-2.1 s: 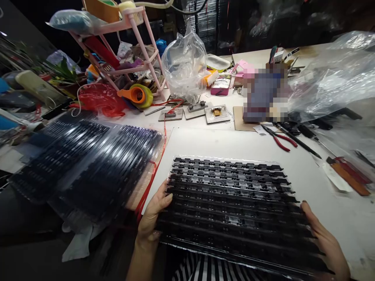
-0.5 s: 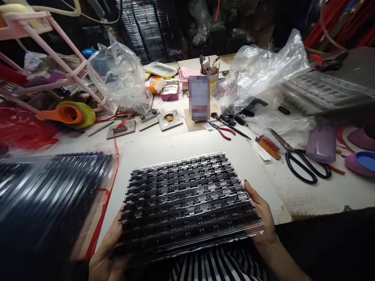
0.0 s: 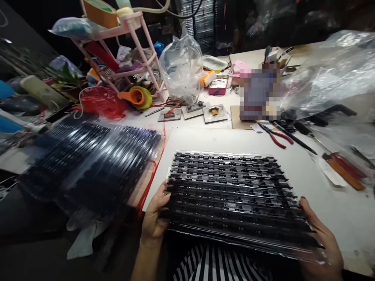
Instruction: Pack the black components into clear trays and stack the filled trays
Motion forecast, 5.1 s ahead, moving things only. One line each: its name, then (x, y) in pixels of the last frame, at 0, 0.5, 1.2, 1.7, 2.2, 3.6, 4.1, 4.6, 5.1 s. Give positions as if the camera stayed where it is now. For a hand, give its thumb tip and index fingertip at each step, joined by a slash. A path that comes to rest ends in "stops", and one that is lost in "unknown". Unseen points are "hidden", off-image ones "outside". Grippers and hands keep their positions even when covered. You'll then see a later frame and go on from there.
clear ribbed plastic tray: (231, 198) (227, 201) (221, 193) (222, 186) (227, 188) (224, 181) (221, 177) stops
set of black component strips: (231, 197) (227, 199) (221, 192) (223, 184) (227, 185) (224, 179) (221, 175) stops
left hand: (171, 194)/(172, 175) (166, 199)/(169, 178) (165, 197)/(163, 179) (161, 194)/(162, 178) (167, 197)/(167, 179) (169, 194)/(170, 177) (165, 189)/(165, 175) (156, 190)/(158, 175) (160, 194)/(161, 181)
right hand: (295, 201)/(299, 199) (302, 211)/(291, 200) (294, 203)/(281, 196) (299, 201)/(286, 192) (296, 205)/(289, 195) (300, 203)/(292, 193) (304, 200)/(293, 189) (298, 199)/(288, 185) (297, 202)/(287, 186)

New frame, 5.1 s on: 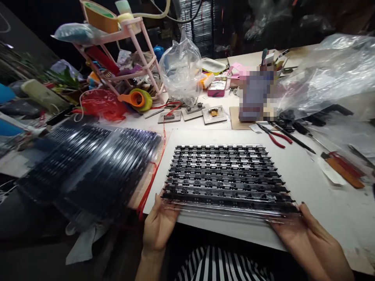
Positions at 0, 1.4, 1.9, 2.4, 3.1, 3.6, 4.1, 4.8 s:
left hand: (161, 195)/(162, 181) (159, 193)/(164, 181) (160, 192)/(165, 180) (158, 189)/(163, 174) (160, 188)/(165, 174) (160, 192)/(166, 179) (157, 192)/(167, 188) (158, 192)/(162, 180)
right hand: (298, 201)/(288, 186) (300, 204)/(289, 188) (299, 205)/(290, 188) (303, 203)/(291, 190) (309, 203)/(296, 188) (306, 207)/(291, 193) (310, 208)/(295, 207) (320, 213)/(301, 211)

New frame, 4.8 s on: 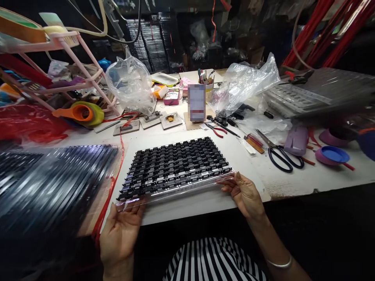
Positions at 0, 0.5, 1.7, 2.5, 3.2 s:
clear ribbed plastic tray: (175, 168) (178, 168) (177, 169) (175, 179) (173, 190)
set of black component strips: (175, 165) (177, 166) (176, 167) (175, 177) (173, 190)
left hand: (117, 204)/(119, 190) (116, 206)/(121, 200) (114, 206)/(121, 201) (120, 201)/(126, 187) (147, 172)/(145, 162)
right hand: (235, 173)/(228, 176) (236, 172)/(228, 174) (237, 172)/(230, 174) (212, 226)/(207, 238) (205, 228)/(191, 216)

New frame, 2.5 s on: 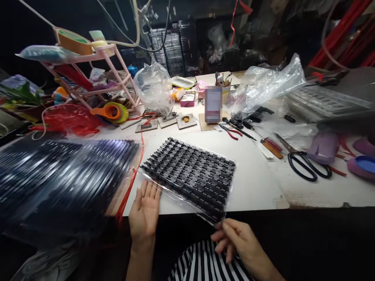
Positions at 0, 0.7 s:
clear ribbed plastic tray: (190, 175) (188, 184)
set of black component strips: (190, 173) (188, 184)
left hand: (142, 188)/(146, 177) (166, 166)/(163, 157)
right hand: (225, 223)/(219, 234) (219, 223)/(205, 210)

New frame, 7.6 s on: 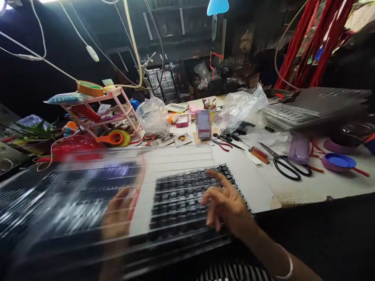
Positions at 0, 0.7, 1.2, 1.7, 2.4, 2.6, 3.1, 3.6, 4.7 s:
clear ribbed plastic tray: (193, 201) (193, 201) (196, 199) (204, 223) (196, 190) (197, 190) (190, 184) (188, 173) (220, 134)
set of black component strips: (193, 200) (193, 200) (196, 199) (205, 223) (197, 191) (199, 192) (196, 187) stops
clear ribbed plastic tray: (132, 211) (196, 201) (196, 201) (206, 222) (198, 194) (200, 195) (197, 191) stops
left hand: (130, 200)/(128, 192) (157, 198)/(155, 187) (168, 197)/(159, 185) (147, 239)/(158, 217) (154, 182)/(155, 194) (159, 191)/(157, 192) (153, 192)/(154, 185) (134, 194)/(142, 187) (165, 172)/(167, 168)
right hand: (209, 191)/(205, 178) (236, 178)/(234, 169) (231, 178)/(222, 169) (263, 210)/(240, 195) (228, 166)/(231, 170) (233, 175)/(235, 172) (228, 175)/(228, 167) (240, 163)/(234, 152) (256, 164)/(252, 159)

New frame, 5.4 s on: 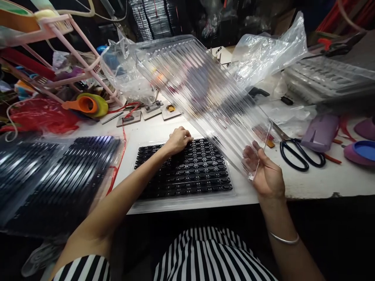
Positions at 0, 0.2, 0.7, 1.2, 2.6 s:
clear ribbed plastic tray: (206, 101) (206, 102) (193, 131) (177, 137) (177, 179)
right hand: (258, 152)/(255, 143) (259, 151)/(255, 143) (258, 150)/(256, 137) (241, 151)/(240, 133) (222, 179)/(213, 162)

